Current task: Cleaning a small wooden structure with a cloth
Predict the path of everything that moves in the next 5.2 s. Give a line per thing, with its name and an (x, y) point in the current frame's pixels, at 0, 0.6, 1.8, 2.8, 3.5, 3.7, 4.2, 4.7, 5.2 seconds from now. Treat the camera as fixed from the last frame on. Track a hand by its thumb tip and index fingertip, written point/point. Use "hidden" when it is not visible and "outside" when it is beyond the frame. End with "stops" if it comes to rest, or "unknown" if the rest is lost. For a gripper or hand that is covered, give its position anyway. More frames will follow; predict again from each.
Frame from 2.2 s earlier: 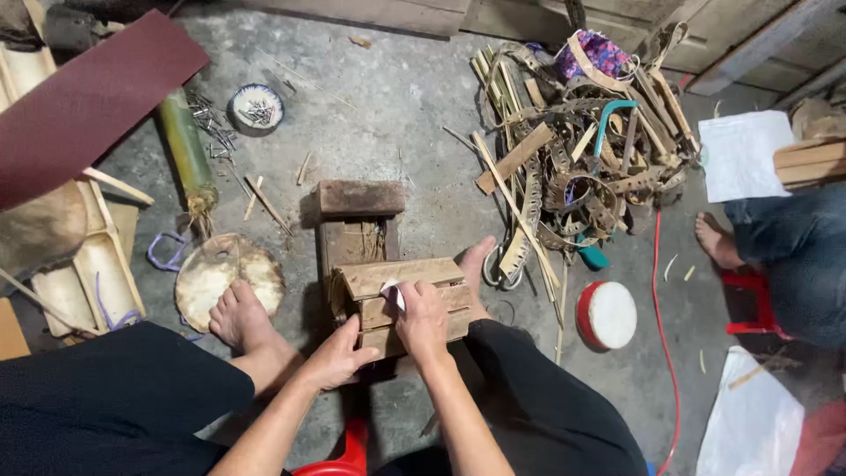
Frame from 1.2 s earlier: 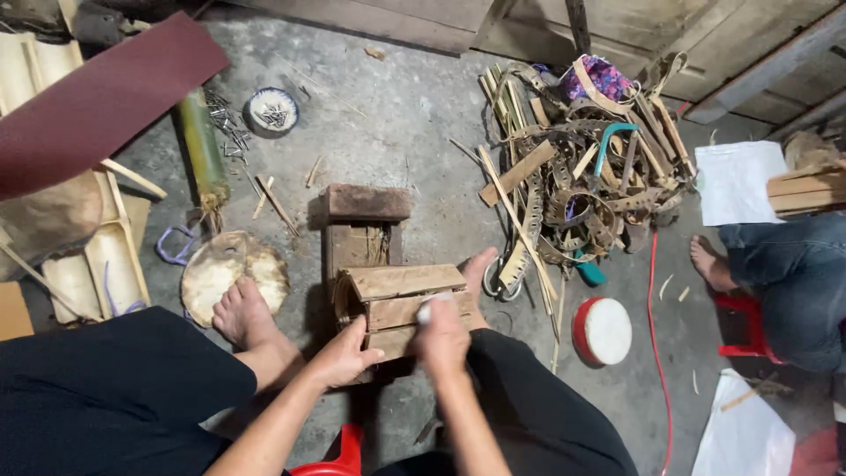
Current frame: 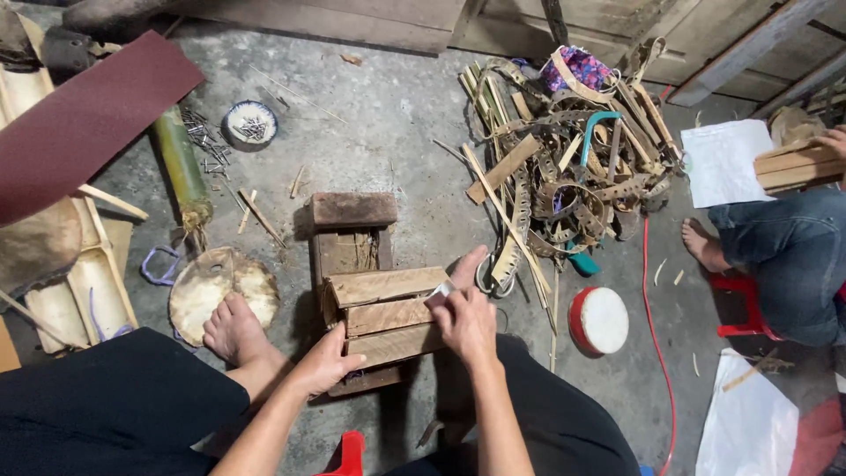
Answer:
small folded piece of sanding cloth: (439, 294) hidden hidden hidden hidden hidden hidden hidden (464, 307)
left hand: (367, 358)/(364, 322) (370, 359)/(372, 326) (367, 362)/(367, 323) (366, 365)/(369, 329) (367, 367)/(370, 333) (360, 365)/(368, 332) (356, 363)/(357, 338) (353, 363)/(357, 329) (348, 320)/(351, 302)
right hand: (438, 308)/(449, 298) (460, 299)/(480, 249) (416, 326)/(407, 321) (434, 328)/(431, 312) (439, 294)/(482, 246) (369, 349)/(372, 340) (408, 353)/(408, 330) (469, 327)/(468, 320) (461, 309)/(461, 301)

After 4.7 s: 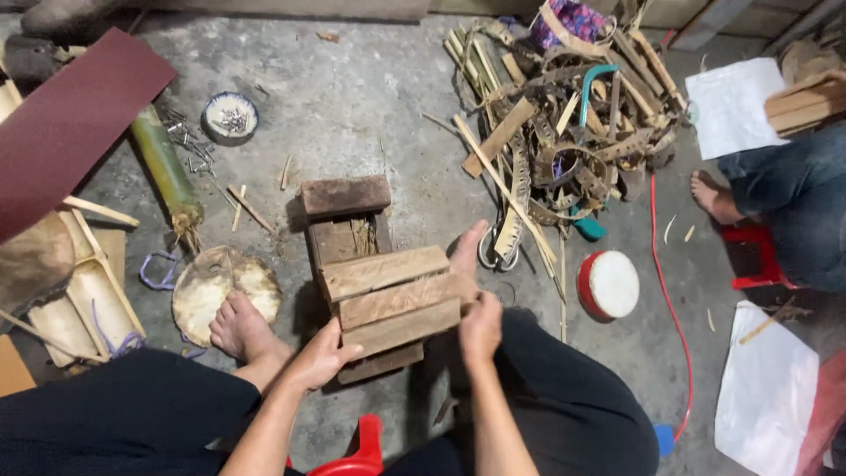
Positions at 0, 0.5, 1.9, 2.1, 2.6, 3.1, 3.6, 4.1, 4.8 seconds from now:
left hand: (362, 350)/(362, 316) (352, 309)/(354, 290) (357, 329)/(356, 307) (358, 332)/(358, 309) (353, 336)/(359, 312) (354, 339)/(357, 315) (323, 300)/(322, 293) (357, 324)/(359, 303) (358, 336)/(375, 315)
right hand: (475, 305)/(474, 298) (467, 287)/(466, 280) (366, 318)/(357, 304) (435, 269)/(476, 217) (364, 316)/(360, 307) (359, 326)/(354, 310) (457, 279)/(457, 271) (440, 265)/(437, 252) (353, 322)/(348, 318)

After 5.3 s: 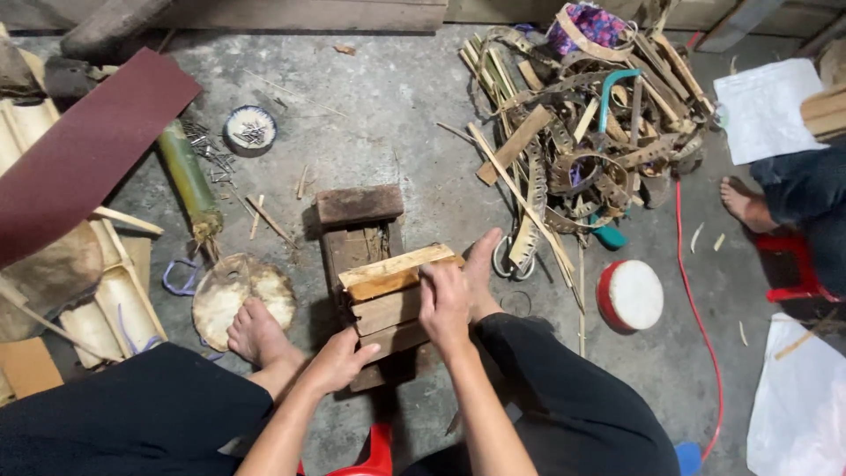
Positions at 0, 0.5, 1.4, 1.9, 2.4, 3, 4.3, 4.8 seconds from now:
small folded piece of sanding cloth: (423, 274) (465, 268) hidden hidden hidden hidden hidden hidden
left hand: (377, 347)/(381, 325) (355, 307)/(358, 292) (351, 304)/(349, 292) (351, 310)/(351, 296) (347, 311)/(348, 296) (352, 309)/(350, 292) (350, 314)/(347, 302) (355, 312)/(357, 295)
right hand: (426, 280)/(423, 273) (468, 275)/(465, 266) (417, 319)/(408, 304) (389, 337)/(379, 321) (393, 338)/(382, 327) (424, 328)/(417, 308) (442, 330)/(433, 316) (403, 337)/(398, 333)

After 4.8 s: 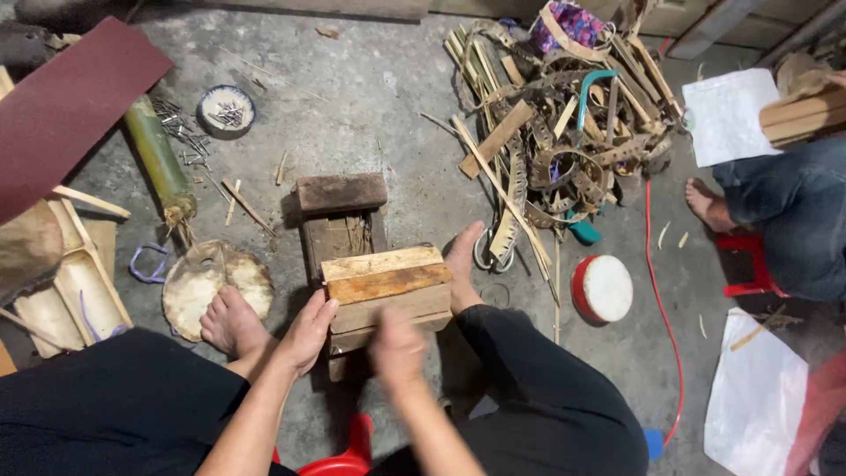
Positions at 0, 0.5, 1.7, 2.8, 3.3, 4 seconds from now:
left hand: (335, 301)/(337, 283) (334, 304)/(325, 292) (357, 332)/(342, 304) (354, 319)/(351, 300) (355, 321)/(347, 317) (349, 326)/(347, 311)
right hand: (385, 325)/(379, 321) (369, 328)/(359, 323) (443, 283)/(444, 270) (343, 322)/(348, 312) (405, 299)/(395, 286) (339, 328)/(333, 318)

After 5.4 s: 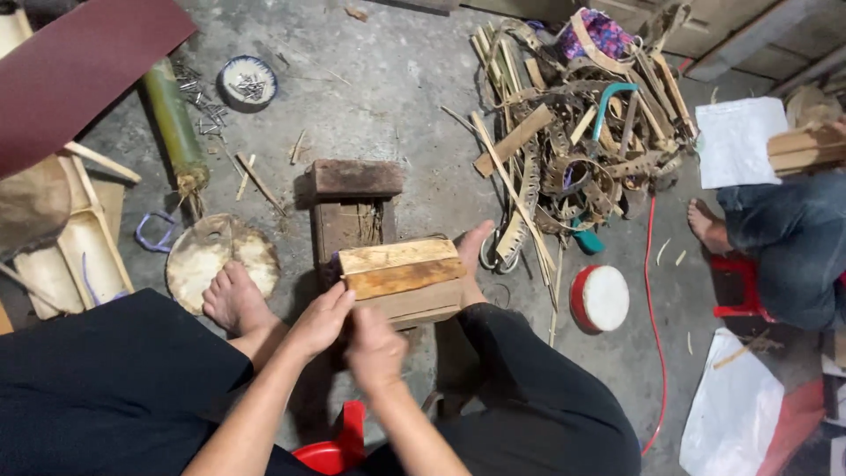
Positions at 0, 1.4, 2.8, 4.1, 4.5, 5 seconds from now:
left hand: (352, 292)/(360, 285) (349, 320)/(349, 295) (352, 334)/(354, 290) (358, 326)/(352, 292) (344, 313)/(351, 294) (331, 305)/(327, 298)
right hand: (359, 332)/(356, 316) (467, 282)/(467, 278) (344, 311)/(346, 303) (428, 307)/(423, 297) (410, 322)/(405, 303) (456, 311)/(453, 295)

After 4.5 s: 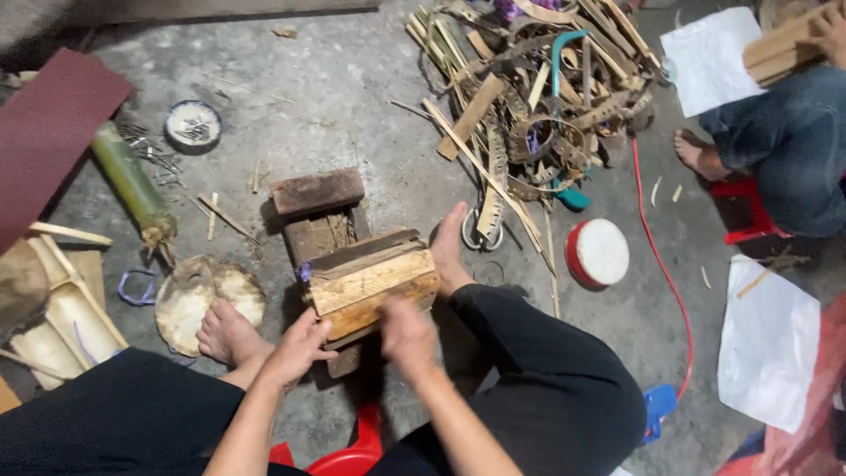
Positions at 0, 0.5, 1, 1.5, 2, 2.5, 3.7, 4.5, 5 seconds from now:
small wooden slatted drum shell: (371, 287) (372, 293) (373, 293) (373, 288) (376, 289) (372, 285) (372, 289) (394, 335) (391, 377)
left hand: (328, 326)/(334, 306) (314, 320)/(314, 314) (305, 310)/(338, 313) (306, 289)/(329, 306) (300, 301)/(344, 306) (315, 305)/(344, 309) (349, 326)/(323, 322) (376, 405)/(367, 389) (380, 413)/(382, 406)
right hand: (393, 323)/(383, 305) (432, 303)/(427, 288) (407, 297)/(397, 294) (418, 306)/(414, 291) (375, 315)/(368, 306) (352, 342)/(340, 336) (454, 316)/(451, 306) (390, 383)/(387, 380) (397, 330)/(375, 317)

